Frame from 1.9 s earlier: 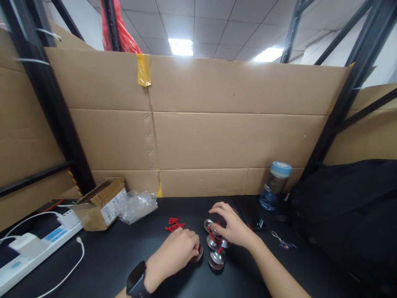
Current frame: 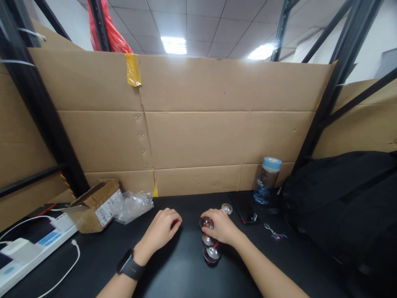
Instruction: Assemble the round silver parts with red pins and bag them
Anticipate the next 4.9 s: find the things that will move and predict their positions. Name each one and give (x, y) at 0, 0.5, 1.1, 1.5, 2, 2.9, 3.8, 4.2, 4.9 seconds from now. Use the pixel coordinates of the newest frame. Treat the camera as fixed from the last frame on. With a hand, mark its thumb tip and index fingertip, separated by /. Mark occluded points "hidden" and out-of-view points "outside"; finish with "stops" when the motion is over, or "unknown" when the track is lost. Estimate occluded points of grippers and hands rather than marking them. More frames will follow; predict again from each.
round silver disc: (205, 223) (199, 226) (194, 221) (192, 226) (201, 217) hidden (225, 207) stops
round silver disc: (211, 225) (211, 225) (211, 225) (211, 225) (211, 225) (211, 225) (195, 223) (192, 224) (206, 212)
red pin: hidden (197, 226) (196, 224) (193, 226) (185, 218) (172, 218) hidden hidden hidden
red pin: hidden hidden hidden hidden hidden (212, 222) hidden hidden (188, 217)
left hand: (180, 221)/(181, 225) (188, 227)/(190, 231) (188, 220)/(192, 222) (196, 227)/(195, 225) (182, 218)/(181, 222) (174, 220)/(175, 216) (191, 223)/(195, 223) (193, 224)/(195, 227) (183, 215)/(183, 222)
right hand: (204, 230)/(201, 221) (200, 240)/(196, 226) (196, 221)/(194, 222) (195, 223)/(196, 221) (204, 215)/(204, 214) (214, 214)/(209, 208) (199, 218)/(200, 222) (195, 224)/(196, 219) (208, 220)/(202, 207)

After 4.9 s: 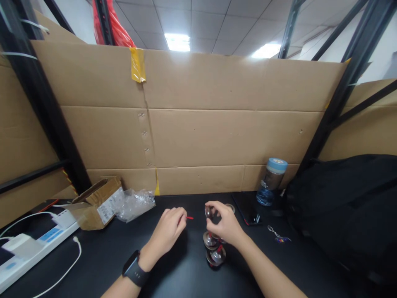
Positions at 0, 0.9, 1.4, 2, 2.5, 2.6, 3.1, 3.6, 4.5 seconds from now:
round silver disc: (209, 213) (229, 210) (229, 210) (229, 210) hidden hidden hidden hidden hidden
round silver disc: (210, 238) (210, 238) (205, 234) (196, 227) (215, 214) (216, 206) (229, 208) stops
round silver disc: hidden hidden hidden hidden (214, 232) (214, 232) (214, 232) (217, 229) (199, 229)
red pin: (190, 218) (173, 218) hidden hidden hidden hidden hidden hidden hidden
red pin: hidden (214, 235) (209, 231) (201, 226) (192, 221) (186, 220) (176, 219) hidden hidden
red pin: hidden hidden hidden hidden (215, 233) (215, 233) (215, 233) (215, 232) (200, 225)
left hand: (186, 215)/(185, 223) (176, 217)/(177, 220) (189, 225)/(191, 228) (193, 229)/(195, 232) (186, 221)/(187, 224) (181, 218)/(181, 222) (172, 220)/(176, 220) (175, 221)/(179, 222) (197, 228)/(201, 224)
right hand: (211, 221)/(205, 207) (214, 244)/(207, 233) (205, 228)/(203, 229) (195, 241)/(195, 220) (209, 218)/(208, 207) (215, 213)/(215, 203) (229, 212)/(229, 207) (216, 245)/(209, 228) (201, 225)/(202, 223)

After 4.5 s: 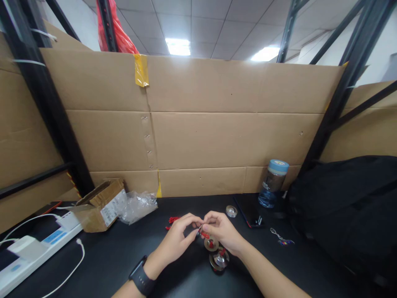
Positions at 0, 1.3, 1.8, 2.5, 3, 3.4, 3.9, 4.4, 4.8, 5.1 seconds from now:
round silver disc: (201, 231) (209, 214) (230, 210) (230, 210) (231, 210) (231, 210) hidden hidden hidden hidden
round silver disc: (212, 243) (212, 243) (212, 243) (208, 245) (200, 228) (211, 218) (231, 210) stops
round silver disc: (220, 258) (220, 258) (220, 258) (220, 258) (220, 258) (220, 258) (220, 258) (220, 258) (215, 253) (218, 239)
red pin: (202, 227) (195, 222) (176, 220) hidden hidden hidden hidden hidden hidden hidden
red pin: (211, 243) (211, 243) (211, 243) (206, 246) (204, 227) (197, 220) (176, 221) hidden hidden hidden
red pin: (223, 252) (223, 252) (223, 252) (223, 252) (223, 252) (223, 252) (223, 252) (223, 252) (218, 244) (214, 239)
left hand: (199, 229)/(203, 226) (189, 222)/(190, 226) (178, 220)/(177, 223) (207, 243)/(210, 249) (199, 227)/(200, 231) (193, 220)/(193, 225) (177, 221)/(179, 224) (178, 218)/(181, 222) (181, 219)/(184, 223) (186, 223)/(189, 228)
right hand: (203, 227)/(205, 225) (210, 223)/(206, 210) (231, 213)/(228, 208) (225, 211)/(223, 204) (203, 241)/(200, 218) (211, 227)/(205, 212) (232, 213)/(229, 205) (222, 245)/(214, 225) (212, 262)/(208, 252) (214, 239)/(209, 236)

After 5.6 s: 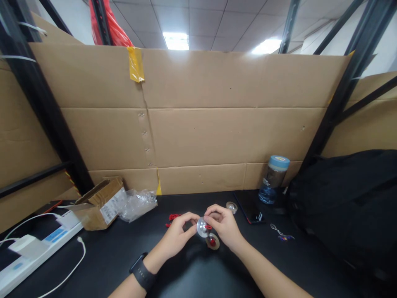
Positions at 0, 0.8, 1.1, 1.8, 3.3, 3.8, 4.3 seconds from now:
round silver disc: (203, 227) (200, 227) (197, 229) (231, 205) (234, 211) hidden hidden
round silver disc: (224, 235) (224, 235) (224, 235) (224, 235) (202, 227) (208, 221) (231, 209)
red pin: (208, 227) (205, 226) (202, 228) (171, 218) hidden hidden hidden
red pin: (228, 232) (228, 232) (228, 232) (228, 232) (203, 227) (195, 218) hidden
left hand: (201, 226)/(204, 223) (203, 226)/(203, 236) (198, 224)/(198, 233) (175, 218)/(175, 222) unknown
right hand: (204, 218)/(206, 217) (208, 229)/(195, 220) (199, 242)/(193, 220) (231, 207)/(229, 198) (205, 231)/(204, 221) (211, 219)/(208, 209) (231, 207)/(226, 205)

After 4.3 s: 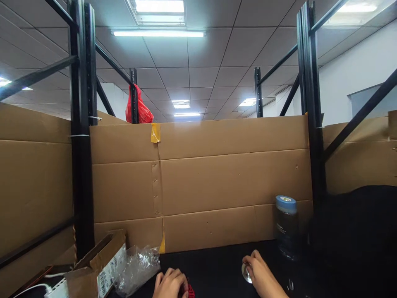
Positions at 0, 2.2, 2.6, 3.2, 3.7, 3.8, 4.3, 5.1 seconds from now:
round silver disc: hidden (214, 294) (217, 294) (246, 275) (242, 281) (242, 281) (242, 281) (246, 283)
red pin: hidden outside (206, 292) (185, 283) hidden hidden hidden hidden
right hand: (248, 268)/(241, 265) outside/(212, 272) outside/(215, 281) (249, 281)/(243, 274) (235, 285)/(231, 264) (232, 284)/(231, 262) (232, 285)/(231, 266) (245, 297)/(234, 270)

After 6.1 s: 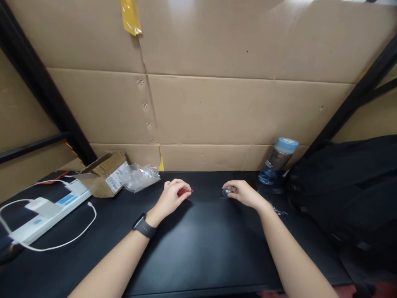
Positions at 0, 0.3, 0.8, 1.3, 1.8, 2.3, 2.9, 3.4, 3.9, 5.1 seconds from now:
round silver disc: (229, 190) (229, 190) (229, 190) (229, 190) (229, 190) (229, 190) (229, 189) (200, 193) (199, 195) (197, 200)
round silver disc: (228, 191) (204, 194) (198, 195) (199, 196) (202, 200) (209, 196) stops
red pin: (187, 191) (195, 193) (195, 195) (197, 196) (205, 201) (209, 196) (209, 196) hidden hidden hidden
red pin: hidden hidden hidden hidden hidden hidden (188, 190) (194, 193) (194, 195) hidden
left hand: (191, 192)/(191, 192) (198, 195)/(198, 195) (201, 196)/(200, 198) (197, 197)/(198, 198) (197, 196)/(200, 191) (188, 199)/(192, 193) (190, 191)/(190, 192) (197, 195)/(199, 195) (197, 196)/(199, 197) (200, 200)/(203, 196)
right hand: (227, 195)/(223, 190) (207, 197)/(207, 188) (201, 199)/(202, 193) (201, 198)/(200, 197) (207, 199)/(206, 200) (214, 189)/(212, 188) (228, 189)/(226, 187) (201, 203)/(201, 190) (198, 204)/(201, 194) (205, 198)/(204, 201)

